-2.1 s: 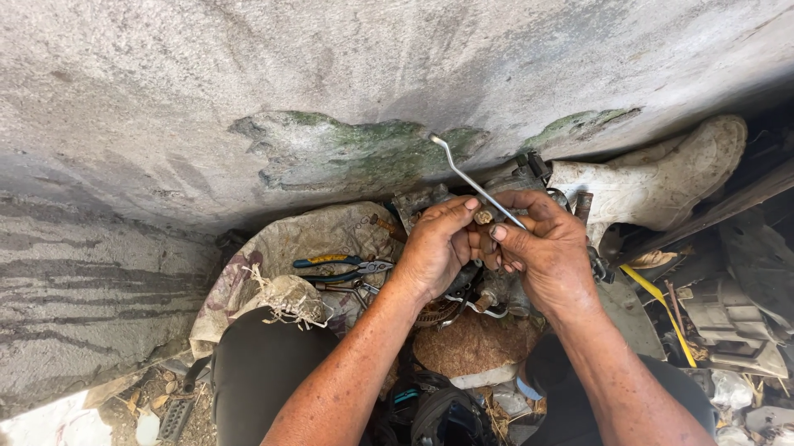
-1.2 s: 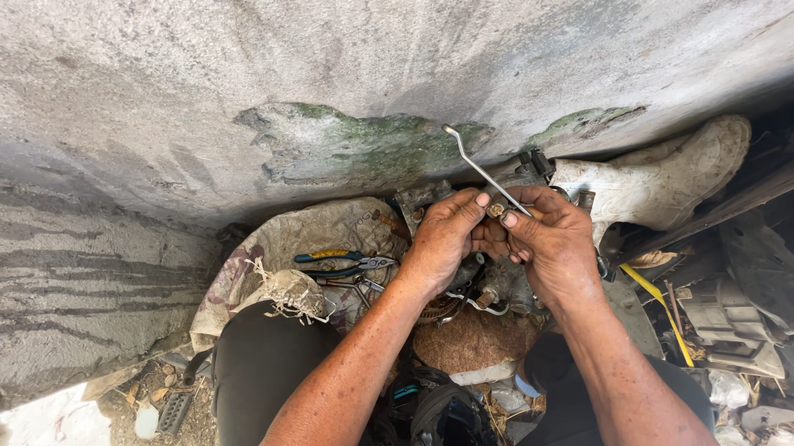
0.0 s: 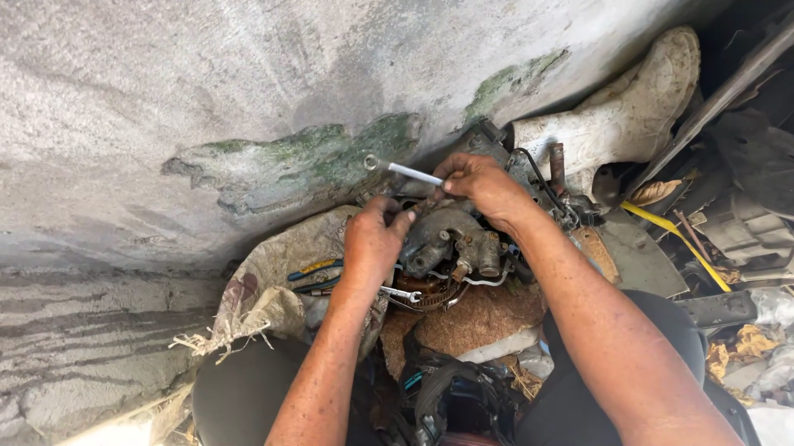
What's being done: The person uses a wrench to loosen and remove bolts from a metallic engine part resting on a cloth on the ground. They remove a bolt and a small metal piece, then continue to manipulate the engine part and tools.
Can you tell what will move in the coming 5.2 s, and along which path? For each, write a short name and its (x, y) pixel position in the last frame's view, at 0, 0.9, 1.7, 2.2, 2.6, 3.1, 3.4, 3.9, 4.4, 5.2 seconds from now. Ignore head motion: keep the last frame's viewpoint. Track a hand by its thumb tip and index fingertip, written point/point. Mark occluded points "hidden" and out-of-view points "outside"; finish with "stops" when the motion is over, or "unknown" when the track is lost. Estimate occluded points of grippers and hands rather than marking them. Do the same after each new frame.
silver offset ring wrench: (419, 176) (494, 122) (454, 161) (403, 205) (449, 234) (454, 233) (444, 231) (407, 223) (386, 182) (423, 231)
left hand: (409, 214)/(401, 209) (401, 204)/(392, 185) (412, 183)/(399, 142) (362, 216)/(366, 213) (471, 288)/(465, 272) (490, 287)/(485, 271) (469, 276)/(462, 266) (387, 261)/(383, 245) (345, 162)/(343, 168) (415, 266)/(438, 285)
right hand: (442, 187)/(432, 176) (497, 148)/(510, 140) (484, 172)/(484, 168) (436, 194)/(434, 182) (438, 193)/(433, 178) (435, 194)/(426, 186) stops

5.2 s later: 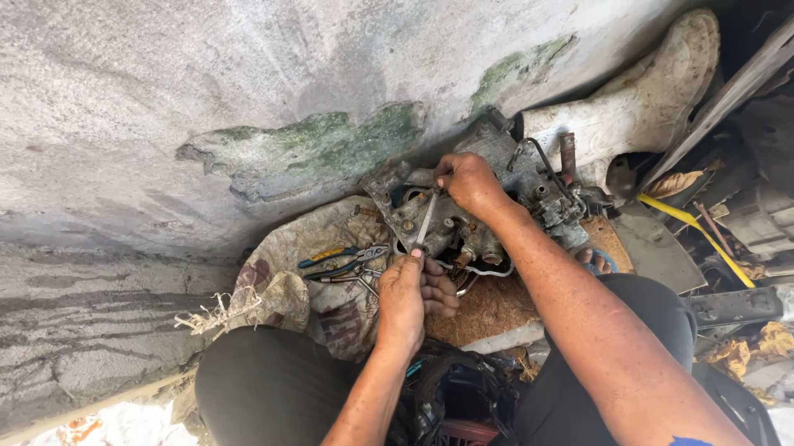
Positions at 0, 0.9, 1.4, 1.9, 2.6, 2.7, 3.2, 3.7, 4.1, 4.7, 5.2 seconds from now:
silver offset ring wrench: (427, 219) (399, 169) (443, 223) (444, 223) (399, 178) (397, 176) (422, 177) (431, 215) (429, 214) (412, 203) (403, 195)
left hand: (417, 252)/(439, 271) (347, 158)/(371, 180) (448, 263)/(463, 277) (451, 254)/(461, 272) (358, 167)/(364, 178) (358, 160)/(363, 171) (394, 192)/(405, 213) (421, 241)/(435, 263) (418, 241)/(432, 262) (384, 222)/(400, 234) (362, 203)/(377, 214)
right hand: (437, 185)/(434, 180) (444, 170)/(443, 167) (439, 181)/(438, 178) (443, 182)/(441, 177) (444, 181)/(440, 182) (442, 181)/(439, 181) (451, 161)/(449, 158) (445, 181)/(443, 177) (437, 182)/(437, 181) stops

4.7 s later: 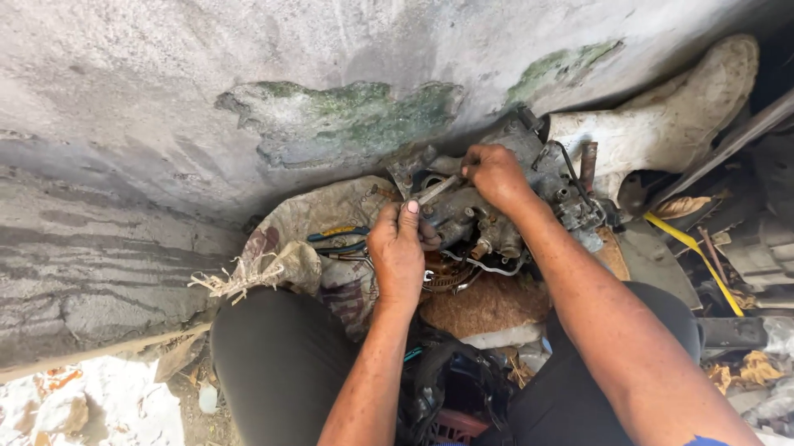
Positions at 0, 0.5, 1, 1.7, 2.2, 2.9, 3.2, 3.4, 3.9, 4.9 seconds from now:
silver offset ring wrench: (435, 190) (428, 180) (425, 166) (432, 190) (424, 164) (455, 195) (449, 194) (440, 186) (436, 185) (430, 170)
left hand: (411, 204)/(424, 218) (390, 182)/(403, 195) (385, 147)/(399, 167) (395, 199)/(412, 215) (385, 145)/(396, 160) (439, 221)/(450, 240) (434, 215)/(442, 232) (412, 200)/(414, 211) (411, 196)/(422, 215) (393, 163)/(396, 177)

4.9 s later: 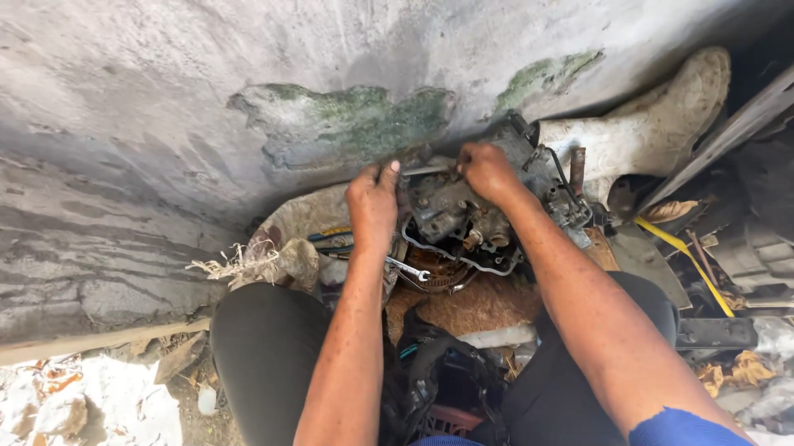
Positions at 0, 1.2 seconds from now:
silver offset ring wrench: (424, 171) (437, 152)
left hand: (389, 164)/(393, 177) (391, 147)/(398, 164)
right hand: (458, 170)/(460, 169) (482, 157)/(479, 155)

